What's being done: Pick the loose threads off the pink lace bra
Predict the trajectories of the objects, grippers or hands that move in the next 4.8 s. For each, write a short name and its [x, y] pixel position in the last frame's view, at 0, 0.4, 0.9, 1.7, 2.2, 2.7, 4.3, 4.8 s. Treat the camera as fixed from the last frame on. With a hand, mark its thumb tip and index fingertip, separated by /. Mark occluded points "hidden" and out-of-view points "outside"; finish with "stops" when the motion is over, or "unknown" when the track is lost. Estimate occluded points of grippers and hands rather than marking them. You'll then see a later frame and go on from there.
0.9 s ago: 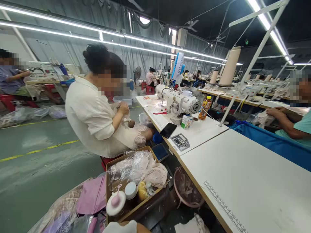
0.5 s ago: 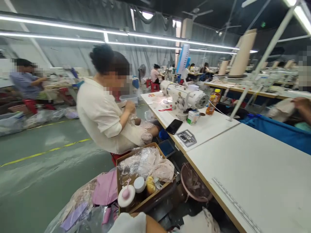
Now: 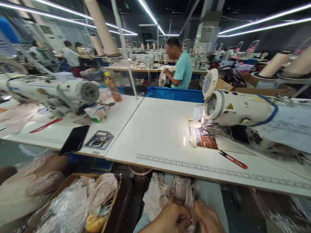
pink lace bra: [177, 197] [178, 199] [181, 215] [181, 216] [181, 215] [181, 204] hidden hidden
small dark thread-picking tool: hidden [212, 202] [205, 208] [205, 208] [205, 208] [202, 214] hidden hidden
left hand: [188, 226]/[190, 230] [192, 206]/[189, 210] [191, 203]/[191, 211] [190, 203]/[191, 210] [192, 203]/[191, 211] [196, 209]/[192, 223] unknown
right hand: [199, 212]/[194, 217] [208, 202]/[203, 198] [202, 202]/[189, 198] [202, 202]/[187, 195] [202, 204]/[187, 196] [196, 206]/[185, 193] unknown

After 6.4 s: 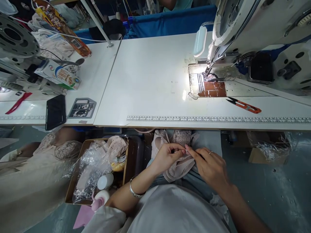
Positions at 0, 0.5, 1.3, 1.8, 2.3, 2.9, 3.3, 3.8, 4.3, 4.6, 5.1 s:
small dark thread-picking tool: [200, 155] [199, 158] [202, 154] [206, 143] [199, 151] [196, 151] [196, 156] [204, 159] [203, 156] [205, 155] [208, 152]
left hand: [189, 150]/[188, 153] [195, 158]/[189, 167] [190, 155]/[185, 160] [185, 148]/[182, 156] [187, 148]/[188, 155] [187, 149]/[189, 156] [190, 155]/[188, 160] [194, 157]/[187, 165] [188, 152]/[186, 161] [188, 153]/[185, 163] [192, 154]/[186, 157]
right hand: [197, 152]/[185, 146] [191, 153]/[181, 148] [192, 147]/[191, 153] [204, 141]/[205, 144] [196, 149]/[183, 143] [192, 151]/[181, 144] [189, 150]/[180, 144] [216, 138]/[222, 154] [196, 149]/[193, 157] [202, 144]/[203, 154] [203, 150]/[193, 142]

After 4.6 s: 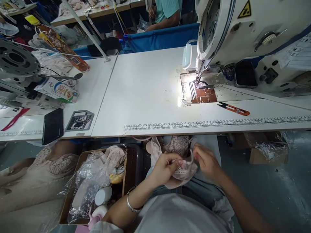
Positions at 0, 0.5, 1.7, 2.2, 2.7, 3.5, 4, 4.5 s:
small dark thread-picking tool: [201, 160] [204, 157] [197, 166] [201, 156] [203, 154] [207, 152] [200, 158] [199, 158]
left hand: [185, 159]/[183, 170] [188, 159]/[184, 163] [190, 160]/[189, 165] [187, 159]/[180, 170] [188, 159]/[185, 169] [193, 157]/[189, 163] [190, 154]/[190, 159] [190, 154]/[189, 159]
right hand: [198, 149]/[200, 159] [199, 155]/[188, 148] [189, 161]/[180, 150] [194, 160]/[191, 155] [201, 150]/[199, 160] [201, 149]/[197, 149] [200, 155]/[186, 149] [199, 155]/[185, 148]

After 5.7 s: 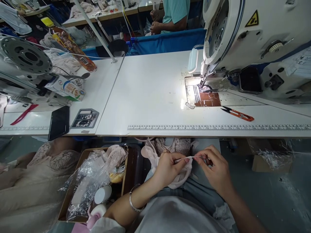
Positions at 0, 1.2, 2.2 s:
small dark thread-picking tool: [208, 161] [207, 159] [215, 160]
left hand: [189, 158]/[185, 169] [193, 161]/[187, 168] [195, 164]/[190, 170]
right hand: [197, 153]/[197, 159] [203, 153]/[203, 160] [204, 155]/[202, 163]

